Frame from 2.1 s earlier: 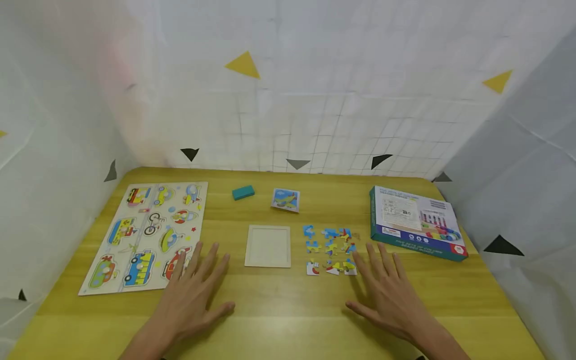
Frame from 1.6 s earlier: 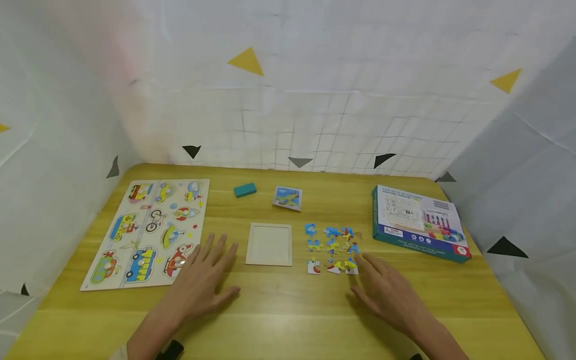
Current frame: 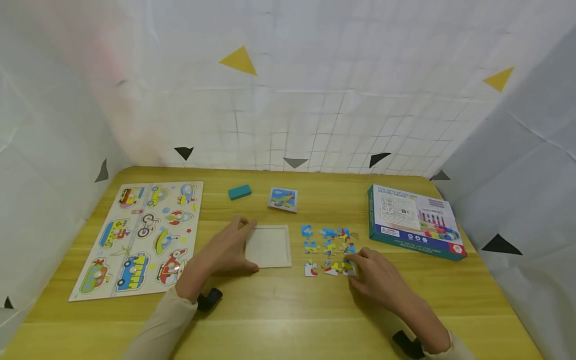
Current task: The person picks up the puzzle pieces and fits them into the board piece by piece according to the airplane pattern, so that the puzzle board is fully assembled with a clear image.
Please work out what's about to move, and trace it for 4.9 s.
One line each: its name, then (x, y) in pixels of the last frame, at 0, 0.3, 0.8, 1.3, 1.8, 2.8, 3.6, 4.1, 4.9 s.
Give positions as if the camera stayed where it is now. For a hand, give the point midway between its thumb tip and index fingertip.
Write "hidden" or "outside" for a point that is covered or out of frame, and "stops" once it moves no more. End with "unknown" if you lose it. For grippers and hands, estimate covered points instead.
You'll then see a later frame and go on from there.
white and yellow jigsaw corner piece: (348, 269) (349, 268) (348, 268) (348, 267) (349, 267) (342, 261) (317, 254) (305, 254) (290, 258)
right hand: (353, 270) (353, 269) (352, 269) (350, 271) (351, 272) (344, 265) (318, 258) (305, 257) (291, 260)

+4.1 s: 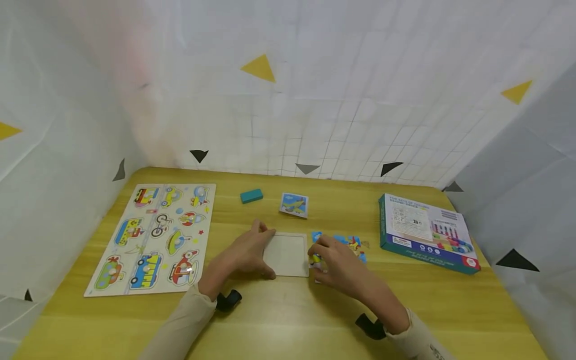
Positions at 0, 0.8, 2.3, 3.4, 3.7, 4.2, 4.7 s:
white and yellow jigsaw corner piece: (316, 260) (301, 263) stops
right hand: (316, 263) (301, 266) (303, 269) (338, 270) (342, 274) stops

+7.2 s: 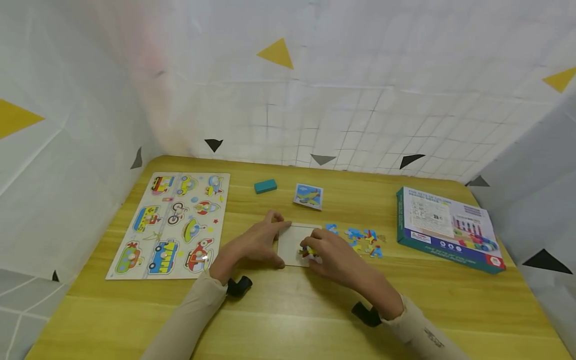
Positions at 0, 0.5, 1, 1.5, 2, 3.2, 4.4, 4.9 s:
right hand: (310, 256) (303, 256) (301, 259) (302, 260) (302, 259) (308, 257) (323, 253) (334, 264)

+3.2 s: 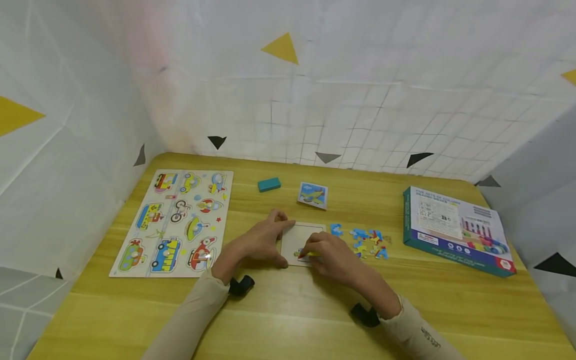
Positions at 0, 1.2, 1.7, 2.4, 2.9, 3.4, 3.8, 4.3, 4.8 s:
white jigsaw corner piece with red patch: hidden (335, 273) (336, 270) (338, 267) (338, 268) (329, 263) (324, 261) (318, 260) (313, 259)
right hand: (311, 258) (326, 253) (338, 265) (341, 270) (340, 272) (332, 267) (326, 264) (319, 262) (314, 262)

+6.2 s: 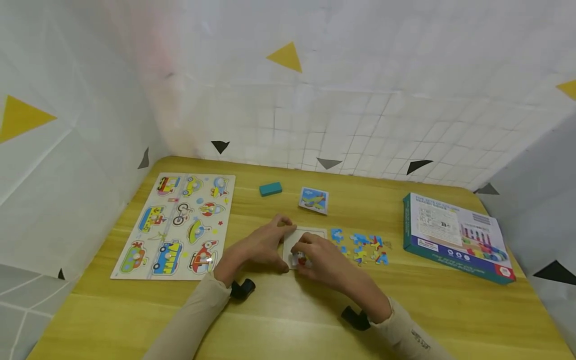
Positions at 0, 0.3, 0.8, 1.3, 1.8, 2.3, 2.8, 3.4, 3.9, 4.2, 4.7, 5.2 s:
right hand: (299, 262) (297, 261) (295, 260) (295, 259) (297, 261) (299, 261) (298, 261) (314, 256) (330, 254) (338, 255) stops

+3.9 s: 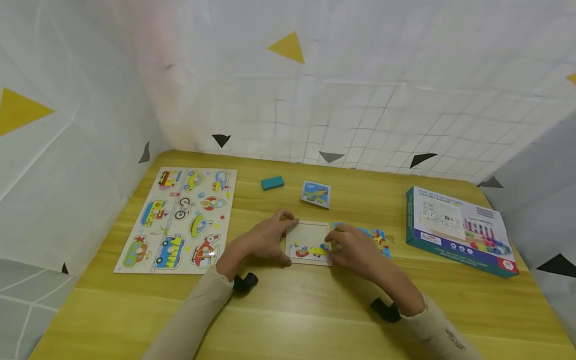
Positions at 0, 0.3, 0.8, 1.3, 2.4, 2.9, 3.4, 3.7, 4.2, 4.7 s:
blue and yellow jigsaw edge piece: (342, 245) (341, 245) (344, 245) (343, 245) (341, 245) (335, 243) (325, 239) (319, 239) (310, 237) (302, 238)
right hand: (333, 249) (340, 249) (344, 248) (341, 248) (341, 249) (334, 245) (324, 242) (318, 241) (309, 240) (302, 241)

